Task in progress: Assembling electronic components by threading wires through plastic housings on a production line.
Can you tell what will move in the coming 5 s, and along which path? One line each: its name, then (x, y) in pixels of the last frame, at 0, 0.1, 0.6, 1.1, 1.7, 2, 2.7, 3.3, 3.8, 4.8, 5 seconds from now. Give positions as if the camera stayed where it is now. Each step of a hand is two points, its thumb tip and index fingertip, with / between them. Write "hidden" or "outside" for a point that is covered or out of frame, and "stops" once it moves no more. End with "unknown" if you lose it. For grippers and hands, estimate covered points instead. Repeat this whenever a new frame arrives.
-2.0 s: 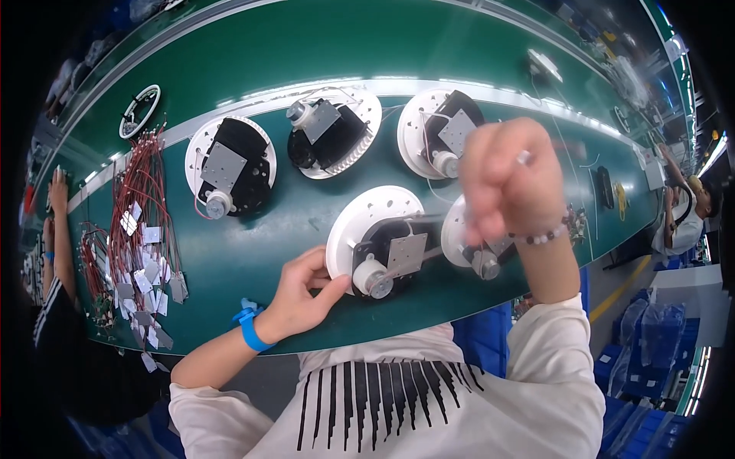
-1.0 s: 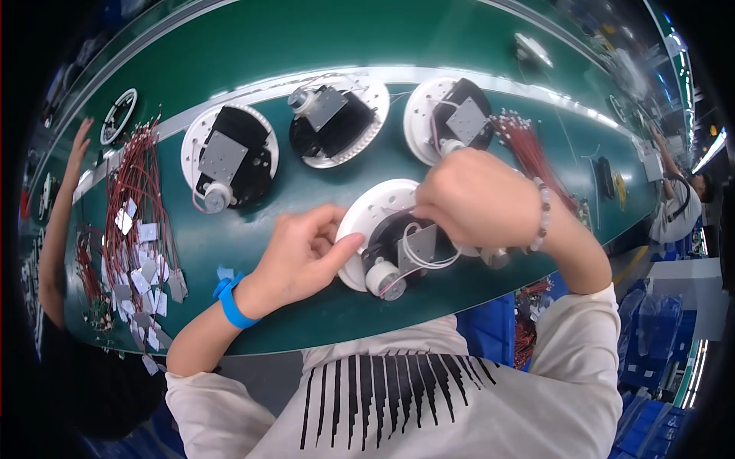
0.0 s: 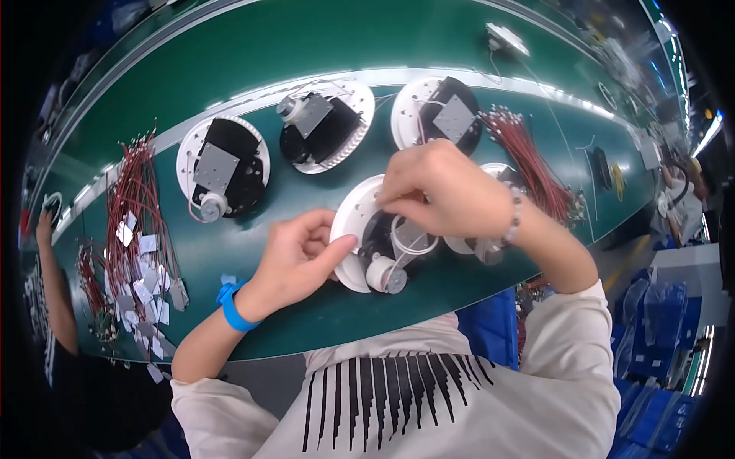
round white housing with black motor assembly: (379, 233) (382, 234) (383, 242) (368, 252) (360, 246) (369, 258) (394, 315) (584, 124) (571, 131) stops
round white housing with black motor assembly: (505, 41) (505, 41) (505, 41) (505, 41) (505, 41) (505, 41) (505, 41) (505, 41) (505, 41) (433, 18) (425, 8)
left hand: (349, 239)/(349, 229) (353, 240)/(352, 230) (363, 248)/(359, 237) (345, 224)/(350, 197) (334, 205)/(338, 201) (273, 187)/(274, 191) (182, 154)/(182, 123) (247, 178)/(249, 148) (332, 71)/(337, 68) outside outside
right hand: (395, 206)/(393, 199) (395, 208)/(391, 204) (403, 202)/(396, 198) (377, 203)/(372, 200) (345, 199)/(364, 193) (354, 188)/(400, 209) (409, 298)/(421, 278) (613, 122)/(596, 123) (593, 132)/(597, 151) (458, 33)/(458, 38) outside

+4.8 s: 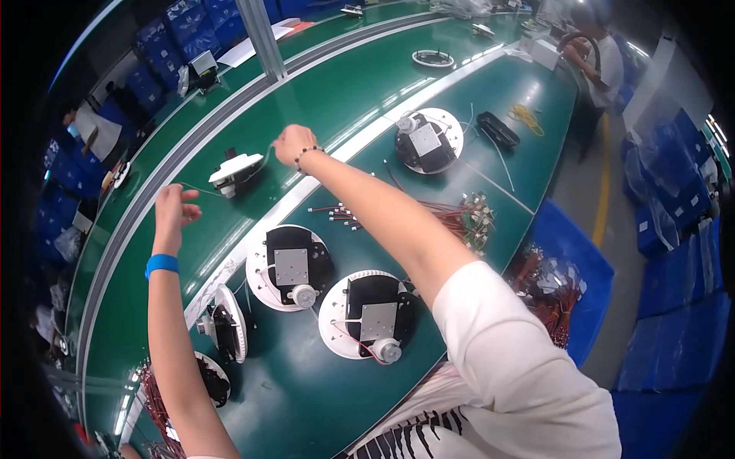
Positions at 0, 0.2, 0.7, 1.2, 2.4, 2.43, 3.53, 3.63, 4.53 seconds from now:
round white housing with black motor assembly: (238, 172) (223, 175) (203, 333) (237, 436) (295, 425) (294, 428) (314, 438) (312, 437) (278, 406)
left hand: (178, 184)/(185, 185) (142, 171)/(149, 174) unknown
right hand: (278, 146)/(283, 148) (231, 119)/(236, 123) unknown

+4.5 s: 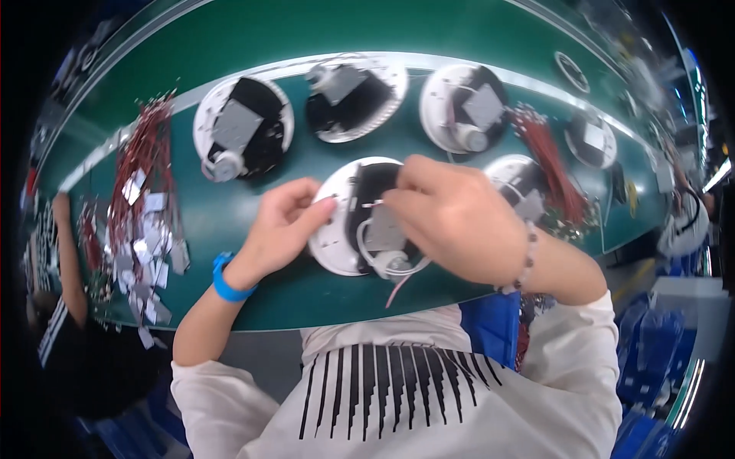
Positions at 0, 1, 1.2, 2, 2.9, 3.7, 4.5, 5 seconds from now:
round white housing with black motor assembly: (367, 218) (363, 216) (364, 215) (372, 205) (380, 253) stops
red-black wire with square white plate: hidden hidden hidden hidden hidden hidden (150, 187) (178, 169)
left hand: (329, 204)/(332, 207) (324, 184)/(345, 198) (323, 186)/(345, 197) (336, 221)/(349, 214) (235, 180)/(241, 176) (99, 168)/(101, 173) (93, 135)/(102, 108) (110, 113)/(122, 88)
right hand: (409, 218)/(398, 205) (364, 229)/(363, 218) (366, 235)/(362, 222) (360, 218)/(359, 214) (342, 174)/(382, 191) (396, 164)/(383, 170) (561, 178)/(564, 177) (580, 170)/(583, 167)

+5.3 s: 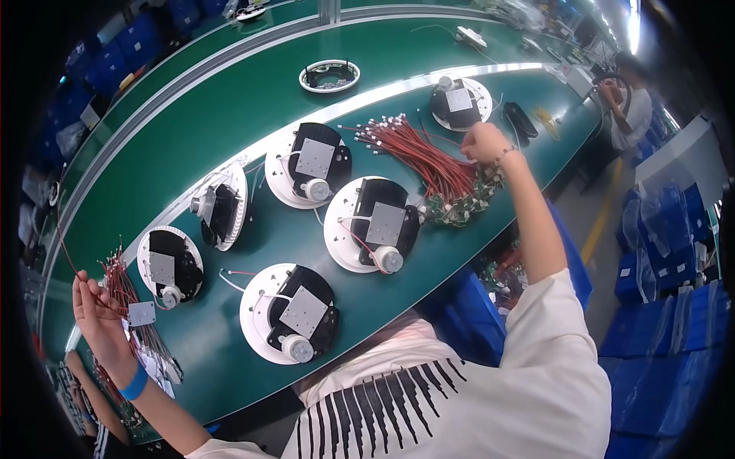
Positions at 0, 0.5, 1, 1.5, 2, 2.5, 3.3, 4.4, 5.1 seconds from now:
round white housing with black motor assembly: (289, 313) (289, 313) (289, 313) (289, 313) (289, 313) (289, 313) (287, 322) (288, 321) (283, 330)
red-black wire with square white plate: (139, 313) (152, 320) (157, 328) (247, 345) (183, 180) (231, 227) (265, 302) hidden hidden
red-black wire with green circuit board: (469, 155) (474, 139) (513, 130) (298, 337) (305, 388) (325, 330) (273, 313) hidden hidden
left hand: (82, 286)/(82, 267) (91, 288)/(94, 276) (103, 293)/(106, 283) (229, 294)/(218, 283) (314, 317)/(308, 290) (273, 328)/(271, 315) (244, 276)/(247, 300) (249, 287)/(254, 299) (245, 301)/(260, 302)
right hand: (465, 150)/(467, 146) (479, 122)/(481, 118) (510, 101)/(511, 101) (284, 311)/(286, 301) (279, 282)/(259, 283) (262, 271)/(235, 281) (287, 293)/(282, 288) (278, 305)/(282, 297) (252, 317)/(249, 311)

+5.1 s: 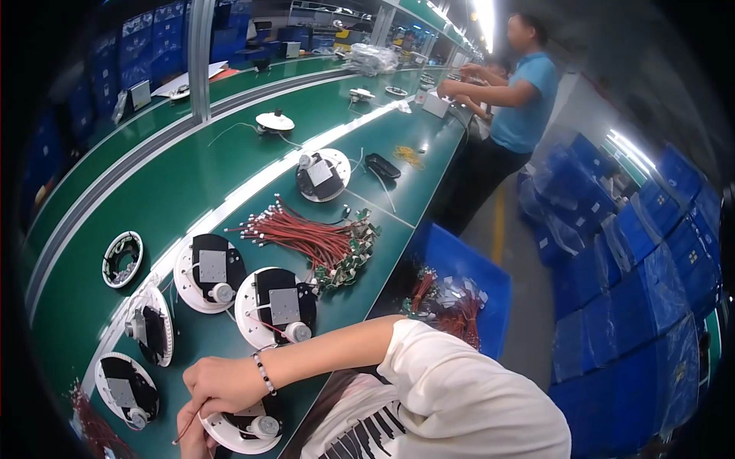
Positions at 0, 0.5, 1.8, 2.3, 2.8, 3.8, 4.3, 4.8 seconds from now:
round white housing with black motor assembly: (243, 419) (247, 413) (252, 401) (246, 411) (248, 412) (244, 403) (242, 428) hidden
red-black wire with square white plate: hidden (177, 403) (217, 394) hidden hidden (245, 376) (248, 419) hidden
left hand: (201, 402)/(214, 400) (199, 397)/(212, 395) (206, 394)/(217, 392) (195, 405)/(208, 405) (200, 414)/(204, 409) (130, 436)/(115, 414) (243, 445)/(233, 440) unknown
right hand: (212, 412)/(207, 409) (203, 400)/(201, 389) (226, 378)/(226, 376) (230, 397)/(232, 389) (196, 405)/(194, 397) (182, 375)/(221, 383) (218, 389)/(218, 384) (287, 433)/(264, 426)

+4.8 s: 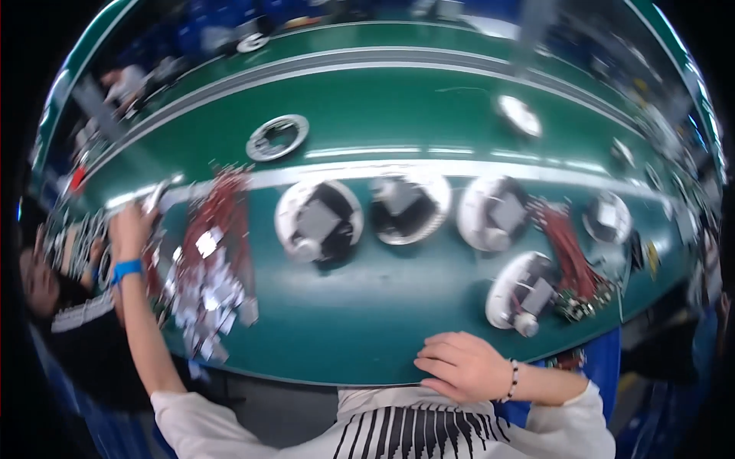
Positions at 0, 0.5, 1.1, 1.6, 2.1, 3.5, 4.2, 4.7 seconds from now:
round white housing with black motor assembly: (149, 204) (175, 207) (172, 213) (169, 220) stops
round white housing with black motor assembly: (518, 116) (518, 116) (509, 115) (504, 126) (529, 181) (423, 353) (432, 339) (436, 346)
left hand: (158, 210)/(148, 212) (178, 205)/(167, 198) (203, 200)/(198, 184) (253, 226)/(252, 198) (446, 274)/(444, 213) (437, 299)/(444, 301) (396, 295)/(405, 285) (421, 386)/(425, 366)
right hand: (432, 381)/(427, 363) (554, 184)/(550, 180) (519, 154)/(520, 153) (536, 61)/(529, 63) unknown

